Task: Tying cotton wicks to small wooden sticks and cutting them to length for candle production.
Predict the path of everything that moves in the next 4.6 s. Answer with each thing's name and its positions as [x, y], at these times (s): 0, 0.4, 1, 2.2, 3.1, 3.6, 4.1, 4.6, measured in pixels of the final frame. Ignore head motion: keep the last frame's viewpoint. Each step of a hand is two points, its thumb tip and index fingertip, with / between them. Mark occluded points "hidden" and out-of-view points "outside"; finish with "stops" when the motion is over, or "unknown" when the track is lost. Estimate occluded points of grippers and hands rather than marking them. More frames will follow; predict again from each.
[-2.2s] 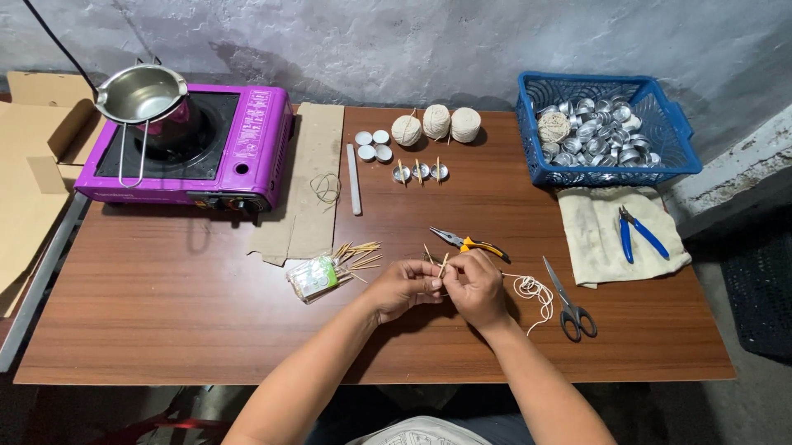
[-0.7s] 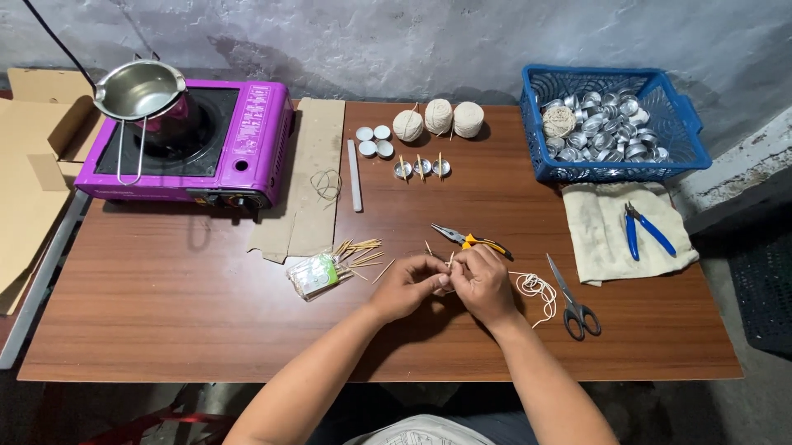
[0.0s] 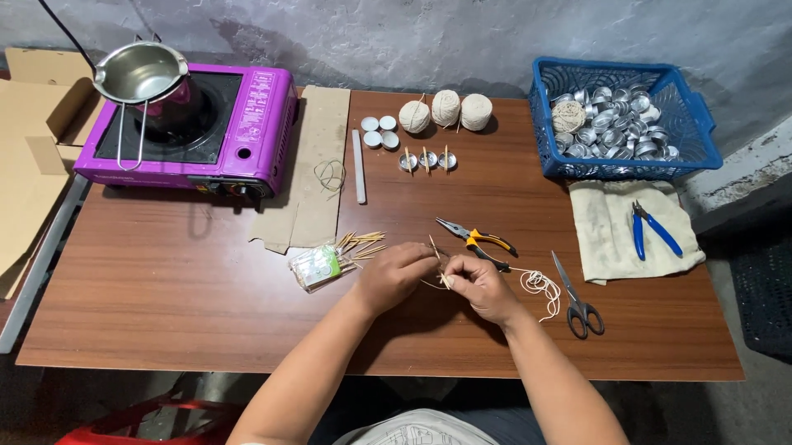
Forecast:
yellow and black needle-nose pliers: [473, 237] [473, 237] [473, 237] [473, 237] [473, 237] [473, 237] [474, 238] [500, 248]
small wooden stick: [444, 279] [442, 267] [436, 275] [449, 259] [449, 257] [447, 254] [434, 251] [429, 243]
left hand: [432, 265]/[439, 265] [429, 256]/[429, 229] [435, 258]/[436, 249] [448, 275]/[447, 268] [444, 269]/[452, 260] [444, 265]/[449, 259] [435, 260]/[439, 253] [425, 253]/[429, 246]
right hand: [445, 278]/[445, 283] [448, 275]/[447, 279] [442, 276]/[441, 278] [458, 259]/[456, 262] [452, 259]/[451, 263] [454, 256]/[453, 256] [473, 257]/[486, 225] [475, 256]/[482, 244]

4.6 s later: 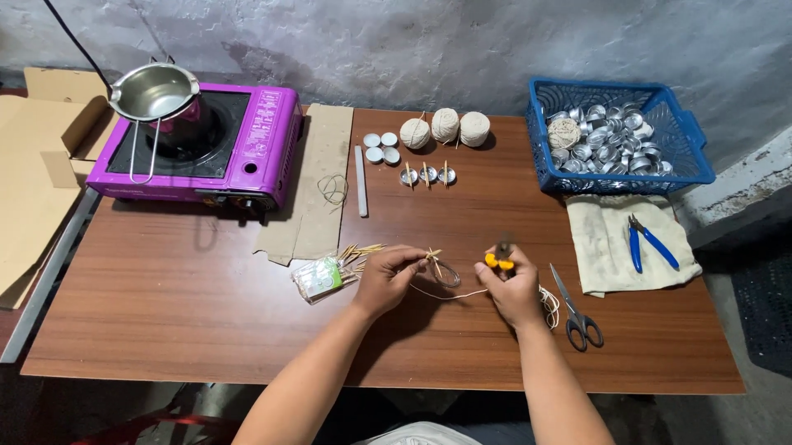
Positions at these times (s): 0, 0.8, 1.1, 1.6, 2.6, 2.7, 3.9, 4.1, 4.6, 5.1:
yellow and black needle-nose pliers: [500, 260] [485, 268] [486, 267] [481, 268] [487, 276] [488, 276] [489, 268] [488, 270] [485, 272] [473, 277]
small wooden stick: [431, 255] [448, 267] [449, 266] [450, 266] [451, 270] [451, 270] [450, 271] [450, 270] [446, 265] [446, 279]
left hand: [427, 264]/[431, 257] [443, 274]/[450, 268] [445, 275]/[451, 269] [449, 278]/[451, 270] [448, 285]/[450, 275] [449, 286]/[451, 276] [445, 281]/[452, 277] [446, 279]/[454, 275] [447, 276]/[455, 278] [438, 288]/[446, 279]
right hand: [476, 268]/[483, 256] [450, 266]/[463, 267] [453, 267]/[465, 267] [450, 270]/[462, 267] [455, 269]/[468, 270] [455, 269]/[467, 272] [456, 269]/[468, 267] [453, 271]/[465, 269] [453, 270]/[464, 269] [448, 276]/[454, 272]

